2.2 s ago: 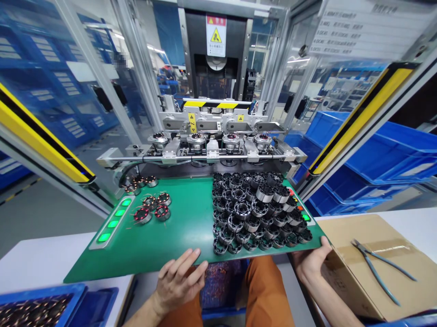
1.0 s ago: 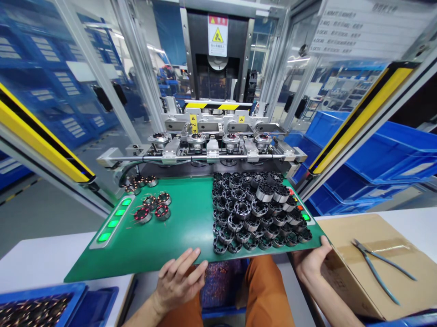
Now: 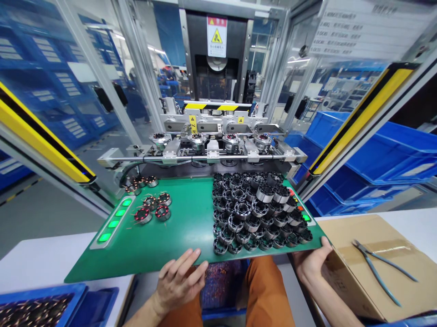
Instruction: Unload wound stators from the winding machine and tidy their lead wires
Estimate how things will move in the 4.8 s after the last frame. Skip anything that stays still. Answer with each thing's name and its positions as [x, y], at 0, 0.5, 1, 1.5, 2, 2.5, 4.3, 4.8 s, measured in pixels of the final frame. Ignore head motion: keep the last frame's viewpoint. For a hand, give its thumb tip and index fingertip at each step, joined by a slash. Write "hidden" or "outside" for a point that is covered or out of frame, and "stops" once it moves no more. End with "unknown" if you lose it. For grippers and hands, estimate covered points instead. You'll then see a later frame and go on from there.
left hand: [203, 266]/[205, 265] [203, 266]/[205, 266] [203, 266]/[206, 265] [203, 266]/[206, 265] [203, 266]/[206, 265] [203, 266]/[206, 265] [216, 277]/[219, 260] [214, 278]/[218, 262]

